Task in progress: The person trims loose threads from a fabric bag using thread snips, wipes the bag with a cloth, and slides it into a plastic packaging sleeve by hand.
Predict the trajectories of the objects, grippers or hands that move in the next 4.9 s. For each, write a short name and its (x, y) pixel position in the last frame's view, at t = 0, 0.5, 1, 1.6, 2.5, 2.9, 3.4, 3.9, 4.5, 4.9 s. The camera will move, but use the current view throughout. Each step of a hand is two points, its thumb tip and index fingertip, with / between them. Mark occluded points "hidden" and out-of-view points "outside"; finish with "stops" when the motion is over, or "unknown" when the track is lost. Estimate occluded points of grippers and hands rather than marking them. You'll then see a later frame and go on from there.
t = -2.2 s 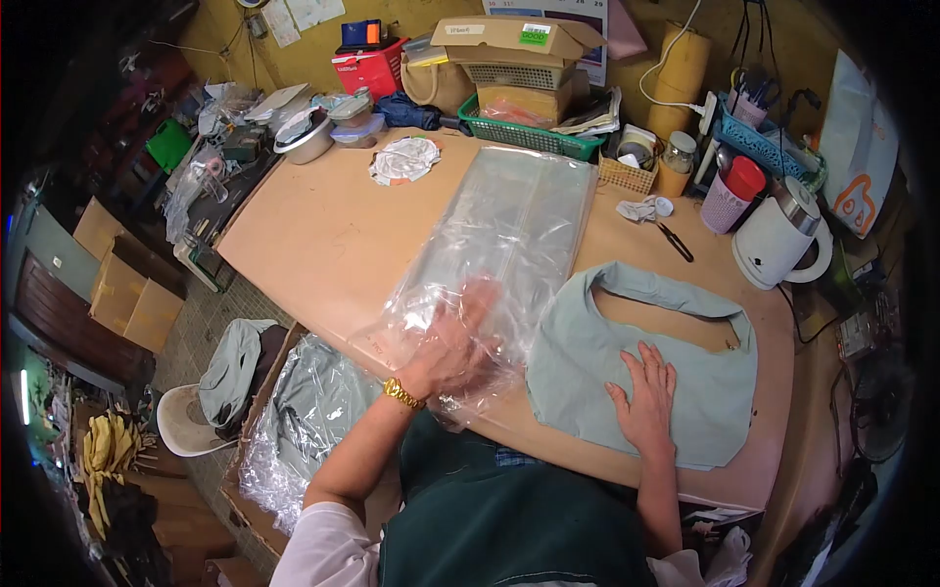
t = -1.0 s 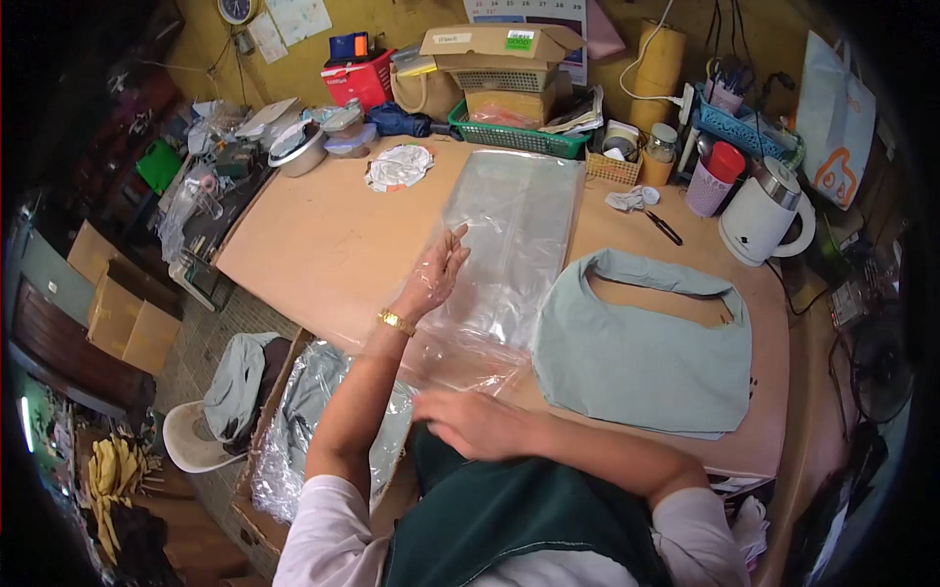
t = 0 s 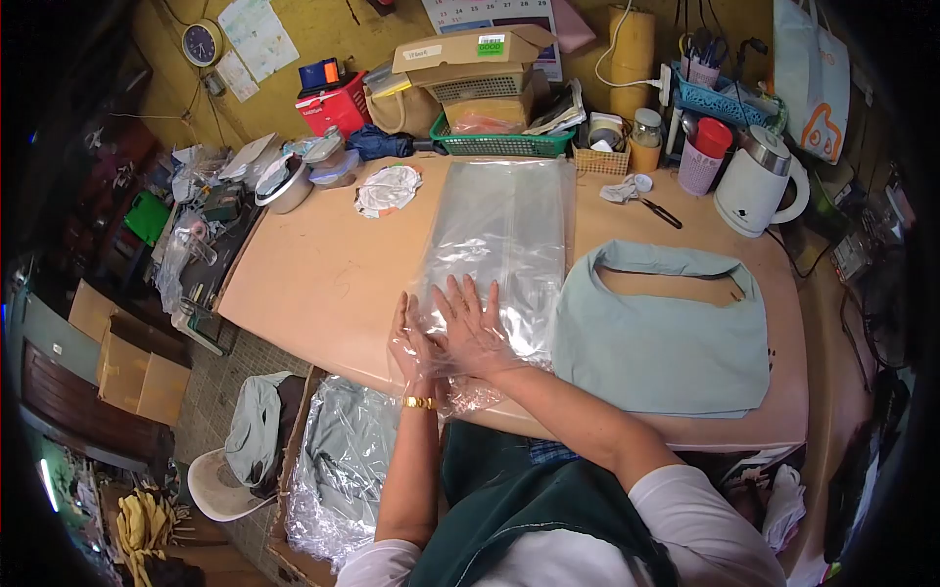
clear plastic sleeve: hidden (480, 282) (474, 314) (298, 494) (548, 406) (552, 398) (554, 406) (556, 408) (546, 410) (546, 408)
left hand: (418, 312)/(411, 293) (432, 353)/(433, 340) (435, 402)/(451, 416) (199, 571)/(199, 565) (507, 385)/(487, 373) (600, 408)/(597, 395) (503, 361)/(493, 362) (540, 356)/(537, 340) (511, 330)/(525, 360) (526, 340)/(545, 367)
right hand: (437, 331)/(441, 287) (423, 343)/(434, 290) (442, 349)/(446, 281) (398, 441)/(398, 406) (642, 362)/(624, 346) (588, 399)/(590, 347) (619, 355)/(623, 351) (560, 356)/(562, 342) (537, 357)/(555, 368) (528, 367)/(552, 374)

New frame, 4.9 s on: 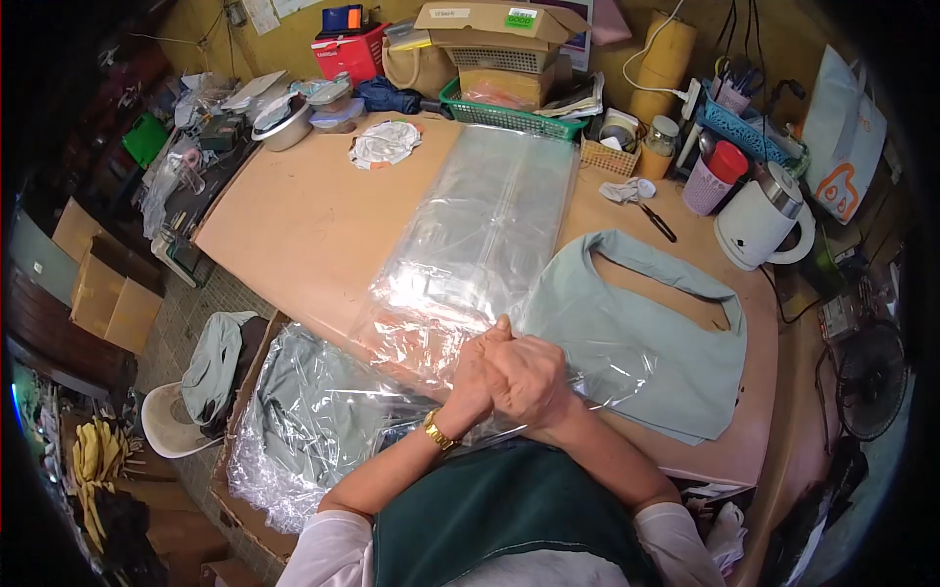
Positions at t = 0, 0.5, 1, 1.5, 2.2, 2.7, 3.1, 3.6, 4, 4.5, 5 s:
clear plastic sleeve: (499, 396) (503, 398) (499, 397) (499, 402) (496, 409) (460, 406) (467, 388) (460, 384) (479, 402) (469, 379) (507, 381)
left hand: (491, 321)/(507, 353) (493, 329)/(485, 345) (460, 319)/(480, 326) (473, 336)/(469, 350) (457, 335)/(451, 342) (435, 306)/(420, 323) (362, 253)/(366, 273) (409, 296)/(402, 295) (417, 309)/(423, 346) (341, 254)/(362, 260) (376, 269)/(398, 294)
right hand: (488, 350)/(511, 362) (512, 344)/(517, 353) (518, 396)/(530, 388) (518, 385)/(520, 378) (535, 423)/(540, 379) (520, 468)/(510, 448) (566, 477)/(548, 451) (565, 410)/(571, 394) (592, 443)/(599, 429) (620, 439)/(625, 426) (667, 374)/(664, 385)

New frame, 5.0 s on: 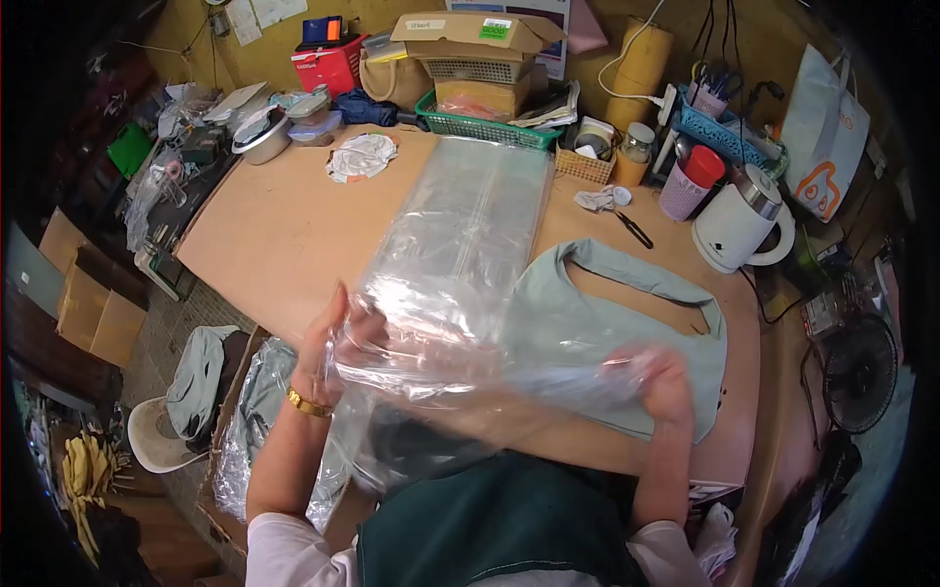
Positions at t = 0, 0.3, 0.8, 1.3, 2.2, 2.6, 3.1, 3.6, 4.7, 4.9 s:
pale green fabric bag: (614, 340) (614, 340) (614, 340) (614, 340) (614, 340) (614, 340) (614, 340) (614, 340) (622, 361) (621, 373)
clear plastic sleeve: (477, 393) (449, 385) (530, 399) (516, 390) (517, 384) (482, 377) (508, 380) (609, 215) (634, 293) (645, 296)
left hand: (347, 285)/(369, 309) (346, 304)/(358, 308) (406, 348)/(405, 375) (391, 342)/(407, 347) (389, 376)/(406, 357) (341, 269)/(357, 304) (352, 304)/(356, 335) (410, 276)/(439, 240) (604, 400)/(587, 351) (587, 418)/(581, 341)
right hand: (641, 382)/(639, 392) (602, 414)/(595, 409) (685, 334)/(656, 336) (655, 354)/(642, 378) (686, 333)/(671, 333) (624, 438)/(605, 441) (634, 462)/(609, 445) (735, 310)/(727, 283) (627, 484)/(641, 434) (639, 477)/(659, 424)

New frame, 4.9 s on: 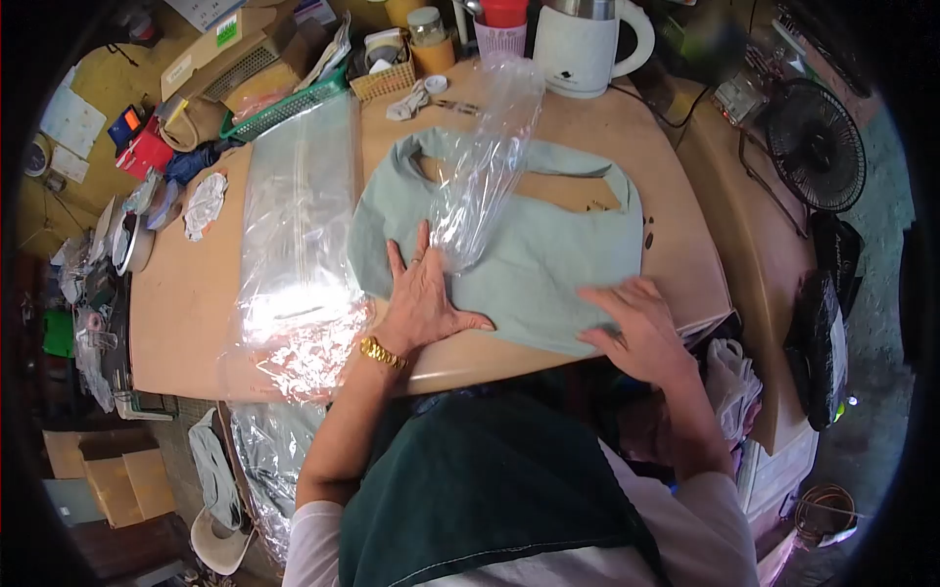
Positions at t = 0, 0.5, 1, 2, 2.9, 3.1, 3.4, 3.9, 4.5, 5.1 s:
pale green fabric bag: (502, 261) (503, 262) (487, 271) (434, 266) (351, 168) (376, 142) (521, 208) (509, 278) (485, 271) (531, 217)
clear plastic sleeve: (482, 169) (473, 175) (386, 207) (261, 224) (306, 145) (347, 119) (508, 212) (512, 297) (536, 322) (557, 268)
left hand: (488, 326)/(439, 251) (486, 297)/(418, 246) (329, 296)/(293, 270) (236, 270)/(260, 198) (302, 259)/(285, 240) (331, 271)/(316, 261) (525, 425)/(536, 370) (379, 207)/(381, 152) (666, 252)/(664, 208) (504, 375)/(453, 271)
right hand: (577, 366)/(568, 298) (616, 344)/(597, 324) (441, 257)/(436, 257) (416, 197)/(411, 200) (386, 76)/(379, 79) (433, 34)/(431, 32) (437, 145)/(441, 134) (446, 282)/(422, 237) (407, 291)/(382, 240) (487, 234)/(487, 180)

